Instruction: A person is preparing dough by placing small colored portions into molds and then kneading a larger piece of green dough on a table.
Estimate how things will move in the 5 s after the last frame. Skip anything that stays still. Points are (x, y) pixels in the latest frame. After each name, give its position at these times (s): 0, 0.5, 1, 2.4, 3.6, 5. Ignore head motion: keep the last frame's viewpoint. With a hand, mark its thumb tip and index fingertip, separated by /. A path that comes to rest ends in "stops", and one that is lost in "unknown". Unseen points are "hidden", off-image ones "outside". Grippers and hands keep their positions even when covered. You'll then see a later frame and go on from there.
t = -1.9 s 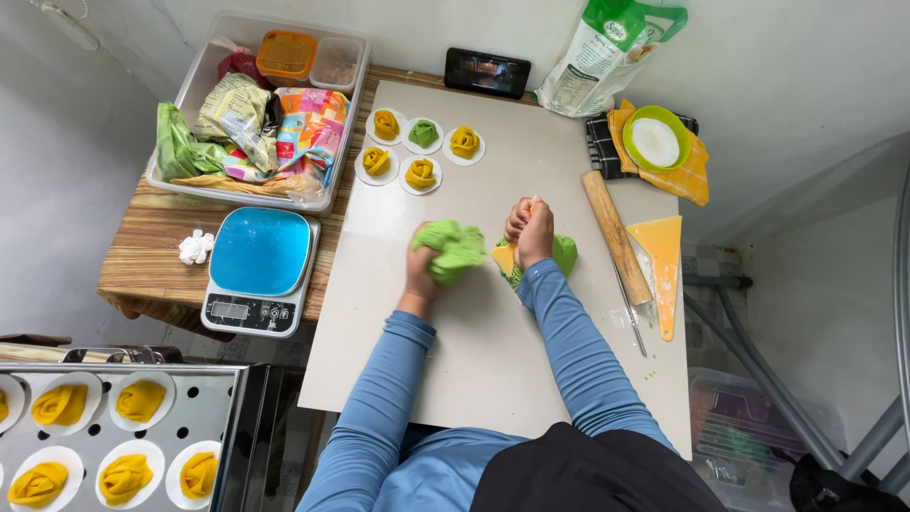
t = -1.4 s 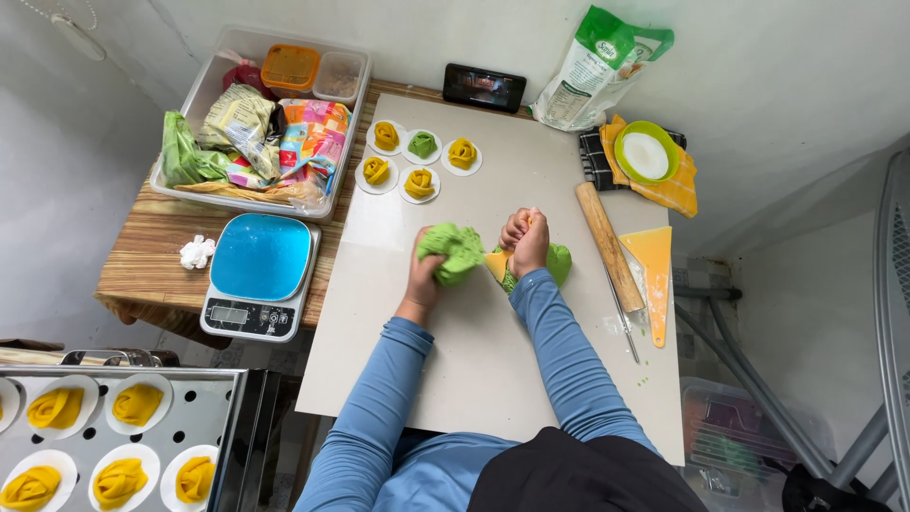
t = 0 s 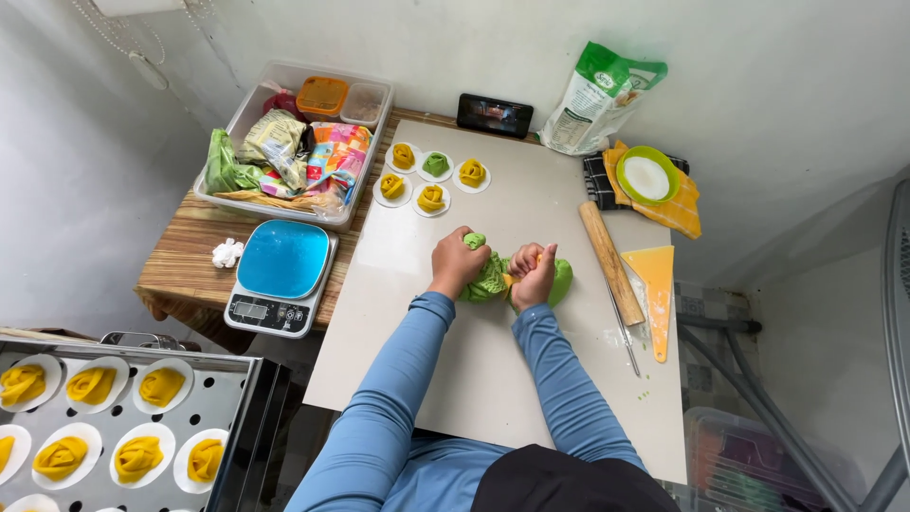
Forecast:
smaller green dough portion: (485, 272) (485, 271) (487, 305) (476, 307) (480, 301) (493, 342)
large green dough lump: (550, 282) (530, 283) (531, 282) (538, 274) (525, 223) (538, 229)
small orange dough scraper: (509, 279) hidden hidden (545, 197) stops
left hand: (485, 250)/(476, 245) (481, 250)/(474, 245) (482, 300)/(472, 283) (458, 267)/(460, 290) (461, 256)/(460, 281) (507, 335)/(504, 319)
right hand: (555, 243)/(533, 267) (563, 239)/(549, 270) (542, 232)/(528, 258) (489, 305)/(482, 278) (519, 218)/(540, 204) (503, 335)/(496, 329)

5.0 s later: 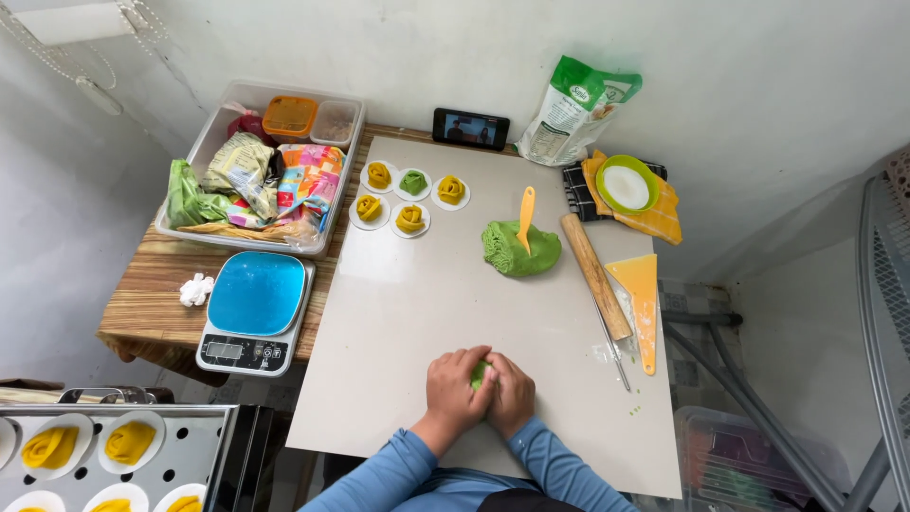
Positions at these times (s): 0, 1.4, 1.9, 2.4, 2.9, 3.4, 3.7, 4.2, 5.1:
smaller green dough portion: (479, 375) hidden (482, 327) (471, 292) (477, 324) (467, 355) (469, 330) (468, 308) (475, 352)
left hand: (494, 371)/(489, 351) (500, 368)/(494, 337) (495, 341)/(482, 303) (482, 274)/(470, 271) (483, 339)/(475, 304) (483, 349)/(470, 317) (480, 315)/(470, 298) (475, 293)/(467, 275) (484, 359)/(470, 329)
right hand: (490, 368)/(482, 360) (491, 353)/(492, 367) (474, 327)/(480, 320) (480, 274)/(484, 272) (474, 323)/(478, 304) (465, 335)/(468, 333) (466, 301)/(475, 316) (470, 272)/(477, 290) (465, 346)/(471, 343)

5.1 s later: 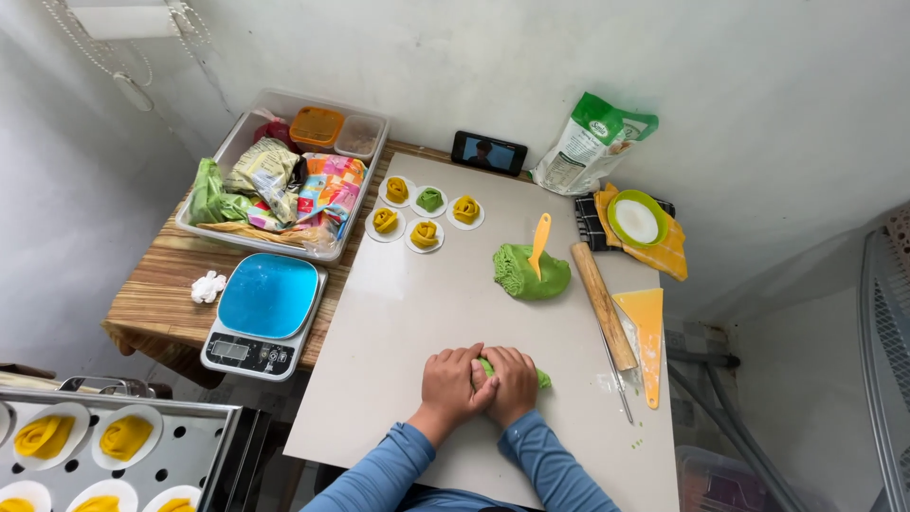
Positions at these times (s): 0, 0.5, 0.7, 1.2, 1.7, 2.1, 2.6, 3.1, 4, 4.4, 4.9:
smaller green dough portion: (486, 370) (485, 327) (484, 325) (491, 368) (481, 364) (484, 348) (481, 340) (484, 372) (479, 344) (480, 357) (480, 385)
left hand: (496, 378)/(482, 346) (491, 301)/(476, 308) (494, 304)/(477, 307) (494, 377)/(483, 365) (490, 355)/(486, 340) (488, 309)/(481, 308) (484, 320)/(482, 310) (501, 368)/(479, 334) (487, 321)/(467, 328) (491, 370)/(475, 349) (498, 396)/(477, 370)
right hand: (476, 363)/(482, 361) (481, 301)/(490, 309) (488, 303)/(493, 304) (489, 377)/(494, 384) (485, 353)/(483, 350) (485, 307)/(488, 318) (483, 320)/(486, 315) (485, 361)/(490, 339) (481, 317)/(488, 329) (484, 374)/(485, 348) (467, 377)/(476, 365)

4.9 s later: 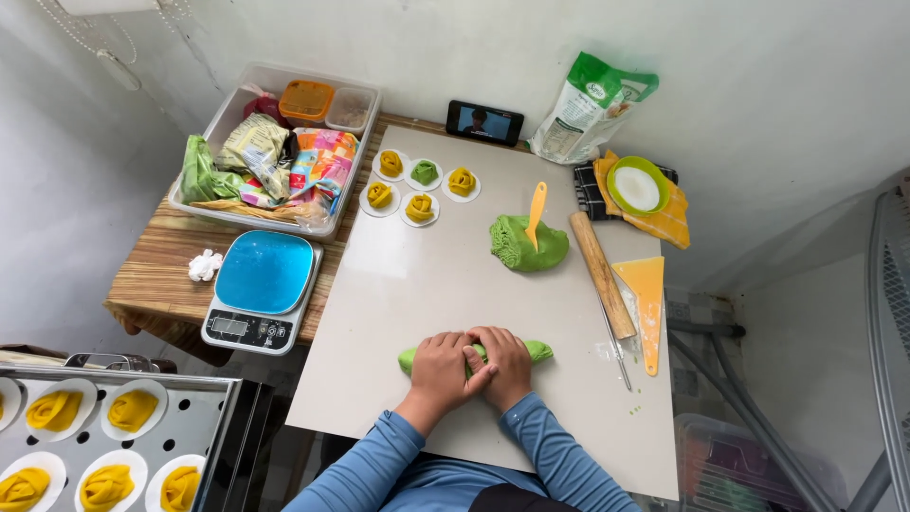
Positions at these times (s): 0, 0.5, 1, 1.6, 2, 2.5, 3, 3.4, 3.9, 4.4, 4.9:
smaller green dough portion: (475, 356) (472, 322) (471, 306) (470, 340) (468, 334) (467, 292) (465, 302) (465, 337) (467, 313) (465, 299) (465, 330)
left hand: (493, 366)/(472, 341) (477, 303)/(461, 311) (475, 282)/(460, 288) (480, 340)/(461, 335) (480, 333)/(467, 310) (477, 272)/(460, 272) (475, 312)/(469, 292) (477, 325)/(467, 309) (478, 290)/(461, 292) (472, 267)/(458, 276) (478, 334)/(469, 321)
right hand: (462, 348)/(471, 337) (468, 301)/(479, 309) (471, 280)/(479, 285) (475, 341)/(478, 343) (463, 321)/(471, 322) (467, 263)/(476, 276) (466, 303)/(474, 299) (468, 322)/(468, 320) (465, 282)/(472, 293) (467, 263)/(473, 276) (473, 331)/(474, 335)

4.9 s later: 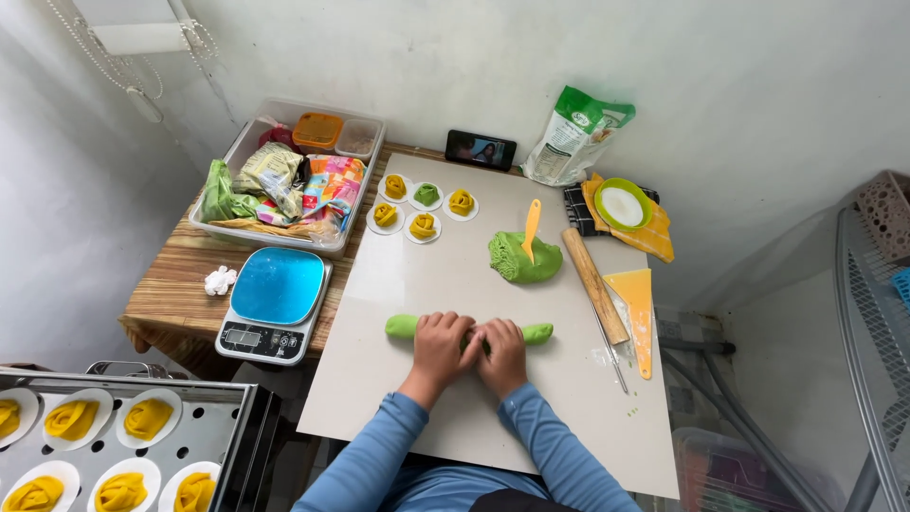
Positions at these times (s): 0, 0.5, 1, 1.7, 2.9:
left hand: (481, 336)/(472, 325) (487, 344)/(463, 341) (485, 313)/(463, 325) (504, 334)/(475, 310) (496, 329)/(477, 319)
right hand: (476, 333)/(477, 338) (468, 332)/(481, 345) (472, 312)/(483, 329) (481, 305)/(487, 313) (482, 311)/(491, 322)

